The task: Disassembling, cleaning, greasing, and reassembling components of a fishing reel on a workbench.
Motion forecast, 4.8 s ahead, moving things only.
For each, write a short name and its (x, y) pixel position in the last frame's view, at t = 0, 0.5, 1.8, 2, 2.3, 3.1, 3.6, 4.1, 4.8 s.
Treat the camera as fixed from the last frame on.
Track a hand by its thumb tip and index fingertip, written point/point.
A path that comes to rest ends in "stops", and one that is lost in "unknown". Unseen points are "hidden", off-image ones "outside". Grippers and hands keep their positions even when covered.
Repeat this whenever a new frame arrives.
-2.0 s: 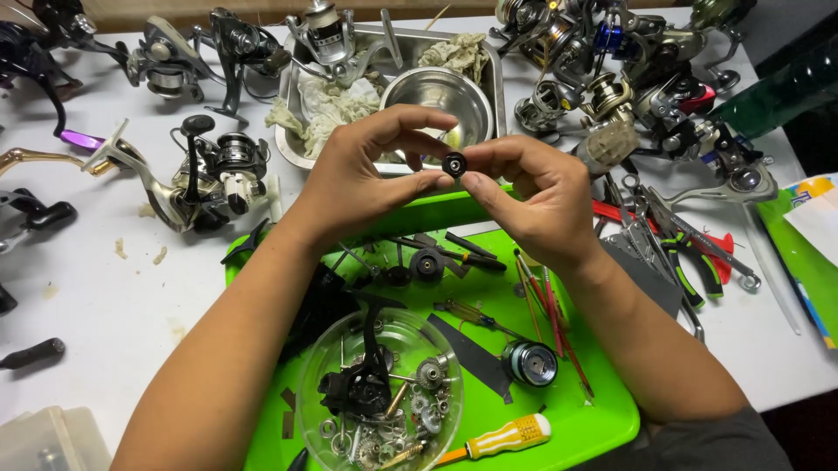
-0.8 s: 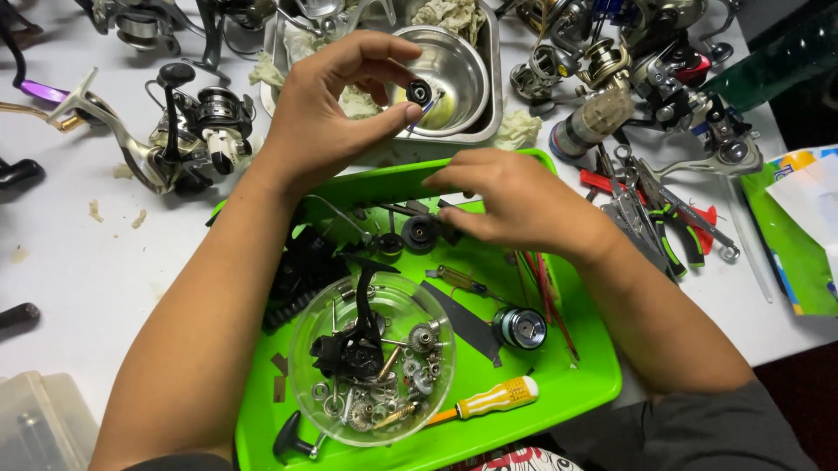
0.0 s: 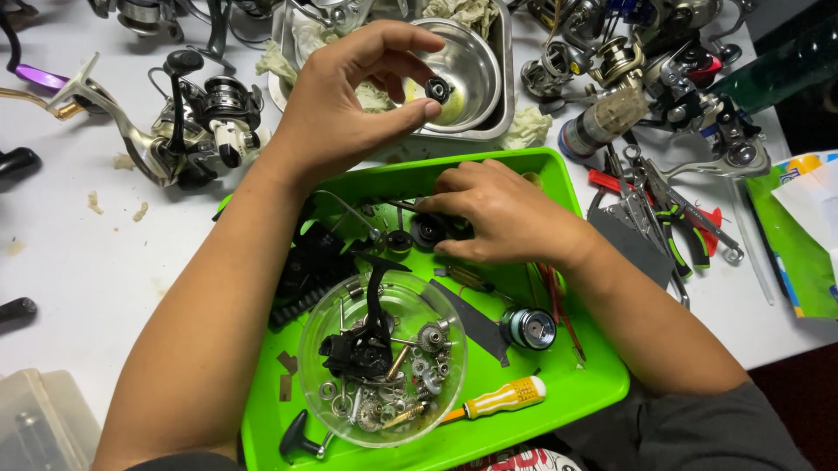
small black bearing sleeve: (437, 90) (452, 145) (433, 224) (430, 234) stops
round black housing with brass shaft: (429, 229) (476, 208) (497, 212) (509, 186) (534, 165) (507, 155) (499, 145) (491, 137) (490, 133)
pink-handled brush: (553, 290) (553, 290) (553, 290) (553, 290) (553, 290) (551, 275) (582, 248) (597, 207) (618, 166)
left hand: (437, 104)/(438, 50) (449, 160)/(471, 133) (441, 231)/(478, 187) (486, 201)/(510, 164) (528, 168)/(561, 143) (490, 159)/(502, 124) (480, 147)/(482, 119) (472, 140)/(480, 111) (471, 139)/(480, 107)
right hand: (438, 250)/(417, 209) (481, 235)/(472, 192) (493, 234)/(494, 195) (503, 206)/(514, 161) (526, 180)/(557, 132) (552, 267)/(549, 271) (567, 236)/(568, 230) (569, 210)/(574, 211) (590, 167)/(591, 165)

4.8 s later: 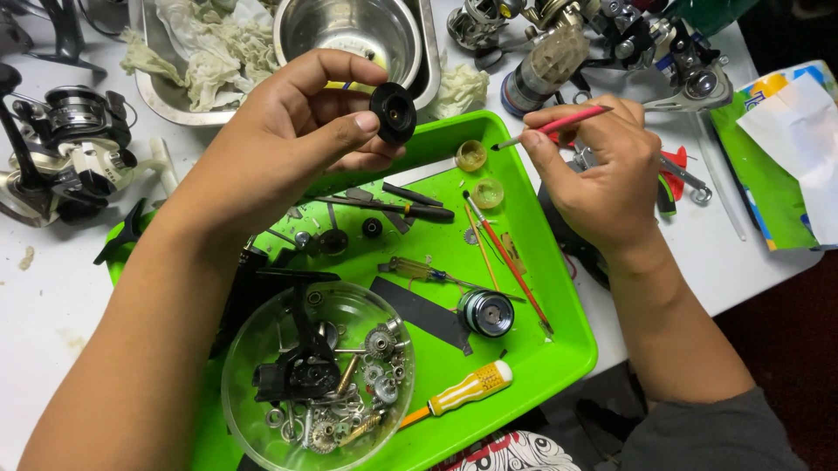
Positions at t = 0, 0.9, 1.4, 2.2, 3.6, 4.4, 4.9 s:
pink-handled brush: (554, 127) (531, 165) (531, 160) (643, 108) (508, 59) (509, 59) (513, 64)
left hand: (373, 123)/(380, 81) (374, 124)/(380, 85) (371, 122)/(377, 83) (377, 122)/(389, 83) (367, 119)/(387, 74) (360, 114)/(382, 65) (364, 112)/(383, 65)
right hand: (527, 130)/(528, 128) (506, 174)/(508, 176) (504, 172)/(509, 166) (592, 112)/(601, 100) (447, 69)/(457, 69) (451, 73)/(456, 61) (450, 71)/(460, 71)

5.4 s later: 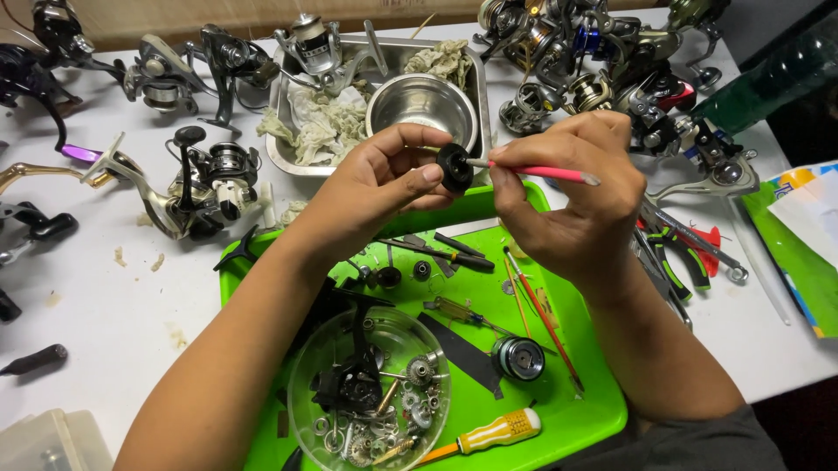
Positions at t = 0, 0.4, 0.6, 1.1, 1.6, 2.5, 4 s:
pink-handled brush: (529, 170) (523, 173) (517, 172) (522, 174) (524, 166) (519, 164) (521, 195)
right hand: (496, 159)/(500, 160) (486, 163)/(494, 165) (484, 163)/(491, 166) (492, 163)/(489, 159) (488, 159)/(489, 148) (482, 165)/(486, 149) (480, 167)/(479, 171)

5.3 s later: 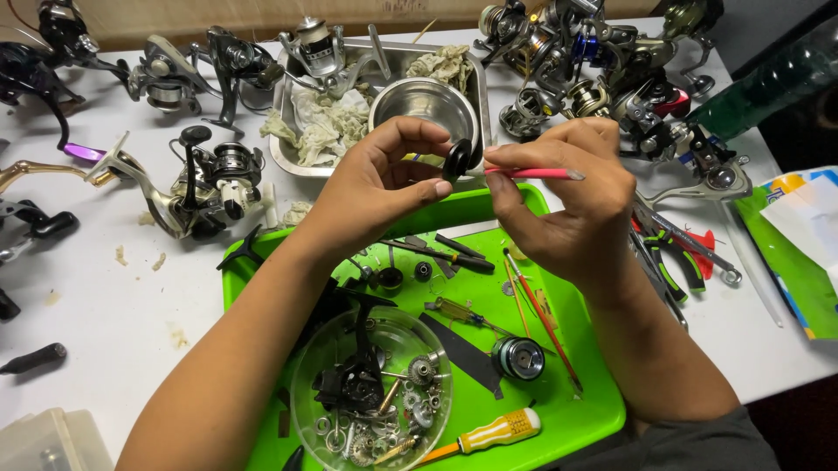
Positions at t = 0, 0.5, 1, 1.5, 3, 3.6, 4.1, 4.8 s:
round black housing with brass shaft: (458, 160) (456, 159) (456, 160) (456, 160) (457, 164) (457, 166) (443, 147) (412, 125)
pink-handled brush: (524, 173) (528, 169) (544, 164) (542, 166) (536, 170) (537, 171) (679, 135) (541, 297)
left hand: (448, 189)/(444, 141) (446, 188)/(444, 141) (446, 185)/(445, 142) (446, 185)/(447, 140) (434, 165)/(459, 143) (436, 165)/(459, 142) (430, 160)/(437, 123) (396, 137)/(400, 100)
right hand: (490, 164)/(492, 157) (492, 167)/(491, 156) (507, 158)/(512, 147) (508, 159)/(508, 150) (497, 168)/(495, 155) (505, 167)/(497, 156) (631, 127)/(644, 113) (535, 304)/(529, 297)

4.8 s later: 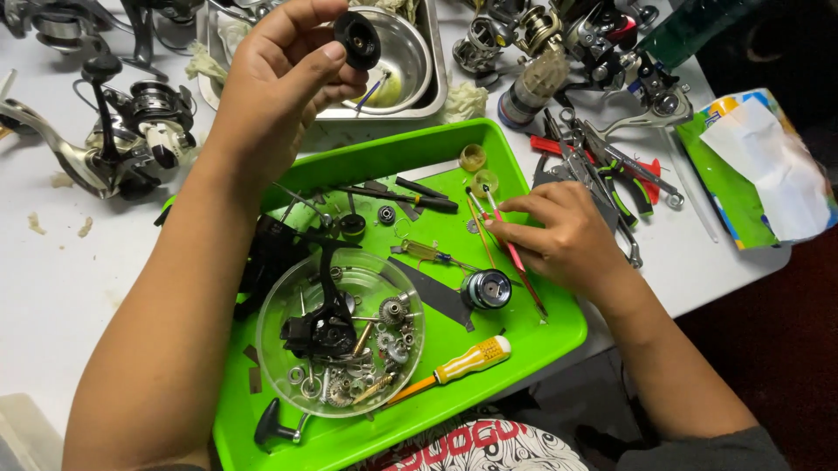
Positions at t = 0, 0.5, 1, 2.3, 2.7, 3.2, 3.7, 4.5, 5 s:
small black bearing sleeve: (386, 215) (386, 215) (386, 216) (422, 68) (415, 80) stops
round black housing with brass shaft: (357, 41) (354, 41) (349, 42) (396, 76) (401, 80) (398, 79) (401, 78) stops
left hand: (340, 54)/(341, 13) (336, 53)/(343, 16) (331, 52)/(338, 21) (385, 88)/(384, 46) (396, 93)/(393, 53) (394, 91)/(392, 52) (393, 93)/(393, 52) (397, 99)/(402, 56) (402, 105)/(398, 52)
right hand: (499, 236)/(493, 229) (477, 220)/(468, 206) (410, 226)/(377, 204) (423, 81)/(416, 51) (419, 89)/(406, 53) (411, 91)/(409, 57) (410, 89)/(409, 59) (414, 84)/(415, 61) (421, 74)/(414, 67)

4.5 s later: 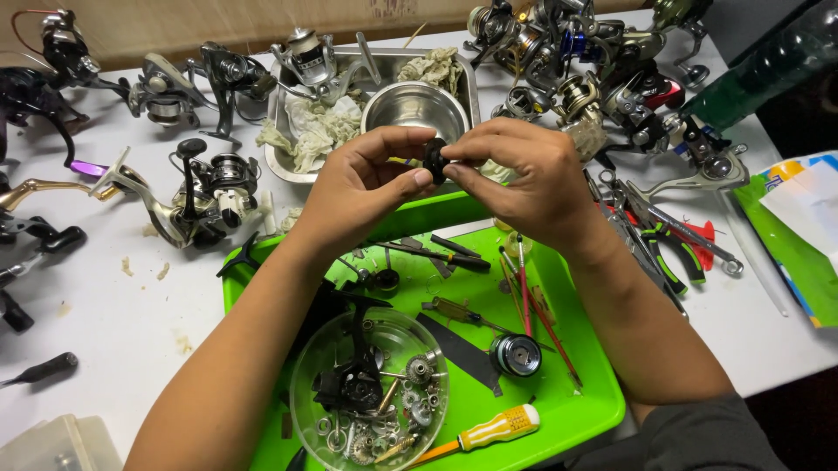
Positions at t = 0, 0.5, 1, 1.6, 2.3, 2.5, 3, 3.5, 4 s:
right hand: (443, 167)/(444, 148) (450, 159)/(443, 154) (452, 153)/(447, 141) (442, 165)/(436, 169) (434, 168)/(437, 166) (439, 166)/(442, 162) (446, 159)/(445, 149) stops

